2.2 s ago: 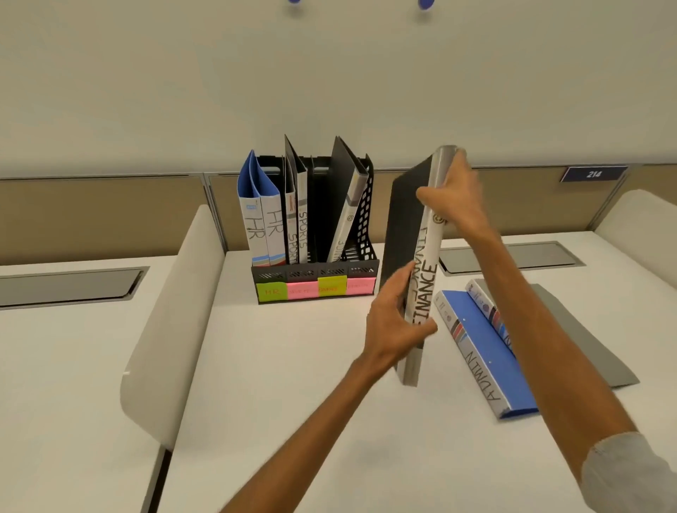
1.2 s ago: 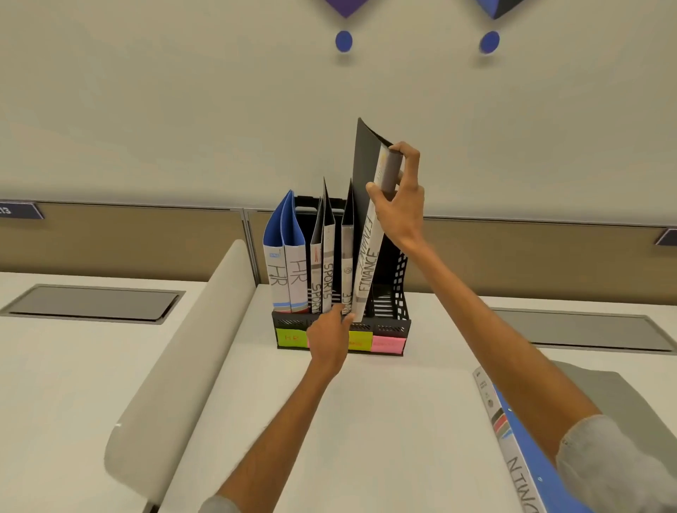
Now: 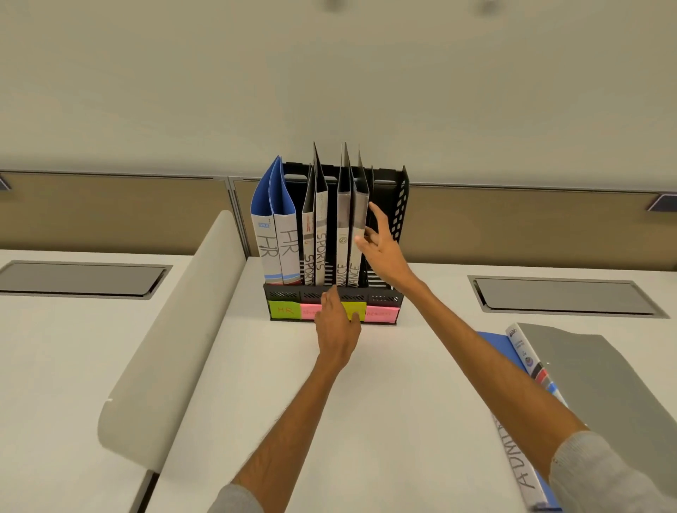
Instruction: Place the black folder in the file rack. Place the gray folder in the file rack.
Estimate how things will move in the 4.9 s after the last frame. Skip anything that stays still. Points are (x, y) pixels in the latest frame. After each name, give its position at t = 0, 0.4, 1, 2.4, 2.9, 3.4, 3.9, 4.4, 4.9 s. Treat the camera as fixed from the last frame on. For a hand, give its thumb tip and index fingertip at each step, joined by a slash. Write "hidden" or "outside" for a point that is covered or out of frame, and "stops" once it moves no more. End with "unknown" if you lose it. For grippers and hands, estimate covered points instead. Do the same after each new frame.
gray ADMIN folder: (598, 397) (598, 397) (598, 397) (585, 398) (585, 387) (606, 312) (611, 297) (531, 265) (450, 223)
left hand: (355, 315)/(333, 289) (365, 340)/(354, 322) (457, 390)/(444, 372) (601, 447)/(554, 410) (632, 447)/(596, 411) outside/(642, 343) outside/(648, 339) (585, 380)/(536, 322) (481, 331)/(439, 286)
right hand: (357, 237)/(371, 205) (383, 292)/(389, 275) (510, 360)/(510, 344) (611, 427)/(607, 409) (621, 414)/(612, 401) outside outside (634, 225)/(675, 184) (513, 170)/(545, 127)

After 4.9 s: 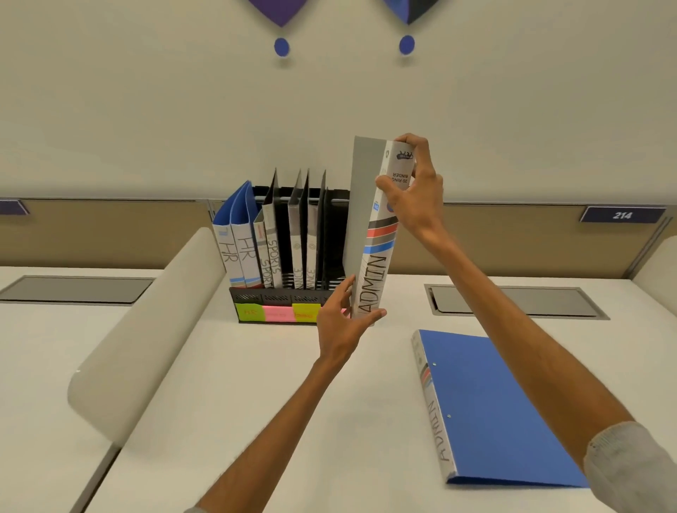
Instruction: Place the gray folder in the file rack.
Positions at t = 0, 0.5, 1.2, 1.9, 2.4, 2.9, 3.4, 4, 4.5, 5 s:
gray ADMIN folder: (377, 228) (335, 224) (331, 223) (330, 221) (329, 219) (333, 218) (328, 227) (320, 227) stops
left hand: (385, 310)/(354, 275) (352, 297)/(328, 269) (335, 292)/(315, 282) (339, 290)/(319, 283) (335, 286)/(324, 289) (329, 286)/(325, 284) (346, 287)/(322, 284) (340, 284)/(322, 288) stops
right hand: (380, 177)/(400, 146) (331, 176)/(348, 152) (326, 186)/(343, 167) (321, 188)/(338, 168) (320, 188)/(334, 171) (329, 191)/(348, 175) (329, 222)/(345, 214) (325, 202)/(320, 202) (315, 202)/(314, 194) (331, 177)/(321, 157)

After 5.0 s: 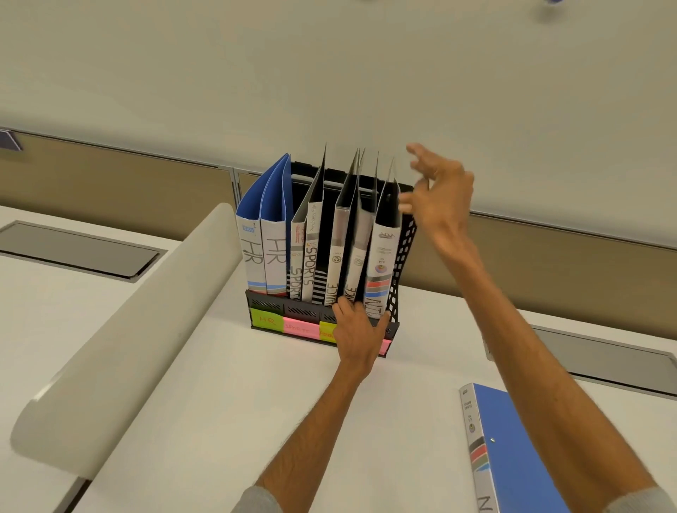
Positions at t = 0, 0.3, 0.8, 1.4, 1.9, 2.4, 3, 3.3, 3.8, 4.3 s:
gray ADMIN folder: (384, 245) (389, 254) (433, 206) (453, 254) (390, 240) (371, 248) (390, 235) (388, 237) (395, 227) (398, 233)
left hand: (387, 311)/(360, 307) (387, 312)/(361, 312) (399, 302)/(368, 300) (462, 257)/(394, 231) (404, 282)/(358, 237) (393, 286)/(350, 240) (398, 274)/(370, 236) (374, 313)/(361, 297) (374, 305)/(358, 297) (379, 313)/(361, 316)
right hand: (416, 180)/(408, 147) (382, 222)/(398, 193) (490, 136)/(475, 141) (545, 314)/(538, 312) (411, 287)/(424, 270) (405, 260)/(413, 239) (383, 185)/(393, 151) (385, 186)/(390, 155) (403, 191)/(413, 161) (407, 197)/(413, 170)

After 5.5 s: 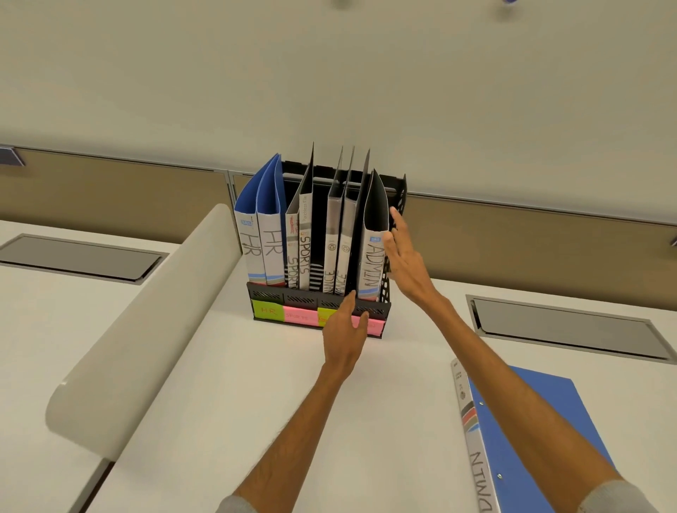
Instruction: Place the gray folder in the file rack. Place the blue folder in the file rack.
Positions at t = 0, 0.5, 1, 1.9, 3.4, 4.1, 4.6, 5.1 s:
blue ADMIN folder: (524, 439) (524, 439) (524, 439) (508, 413) (478, 267) (393, 221) (397, 239) (388, 240)
left hand: (366, 313)/(351, 290) (396, 349)/(396, 345) (487, 422)/(449, 437) (541, 434)/(504, 402) (595, 437)/(531, 327) (409, 326)/(408, 296) (396, 331)/(380, 283) (390, 323)/(376, 292)
right hand: (385, 235)/(390, 209) (444, 315)/(436, 315) (524, 402)/(521, 399) (547, 405)/(544, 392) (541, 326)/(586, 323) (388, 276)/(421, 267) (395, 221)/(440, 180) (389, 192)/(400, 157)

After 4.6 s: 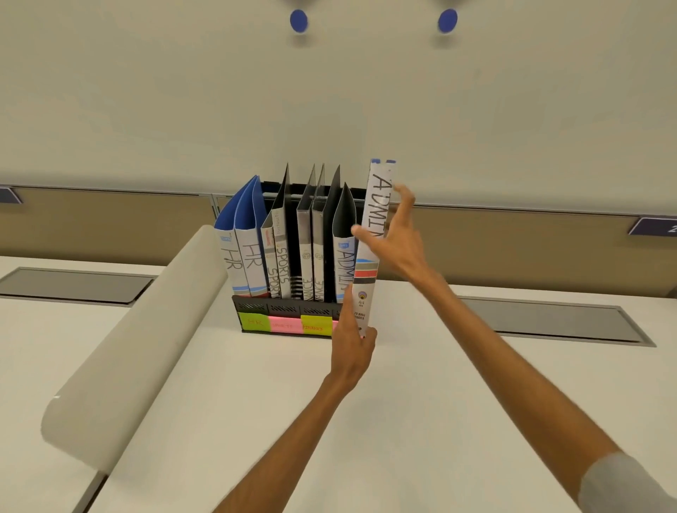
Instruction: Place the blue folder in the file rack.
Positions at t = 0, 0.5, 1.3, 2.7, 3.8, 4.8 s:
blue ADMIN folder: (371, 245) (361, 247) (369, 225) (377, 220) stops
left hand: (369, 329)/(350, 285) (364, 322)/(350, 295) (366, 295)/(337, 296) (372, 300)/(327, 284) (379, 295)/(329, 283) (373, 296)/(331, 290)
right hand: (355, 227)/(392, 187) (347, 201)/(355, 170) (357, 192)/(367, 166) (382, 186)/(388, 172) (388, 191)/(396, 178) (380, 191)/(384, 156)

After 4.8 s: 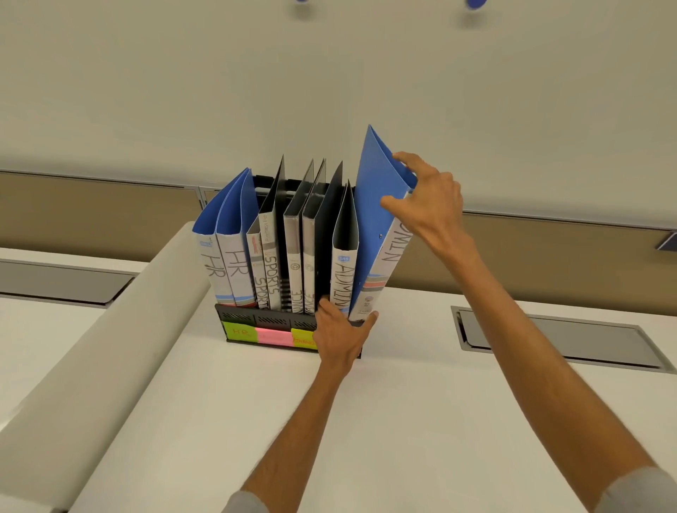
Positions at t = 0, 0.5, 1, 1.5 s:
blue ADMIN folder: (381, 227) (367, 242) (358, 269) (358, 265)
left hand: (374, 312)/(327, 303) (370, 315)/(329, 305) (380, 333)/(326, 302) (356, 319)/(327, 289)
right hand: (390, 198)/(396, 156) (360, 192)/(365, 163) (331, 223)/(345, 211) (339, 231)/(351, 213)

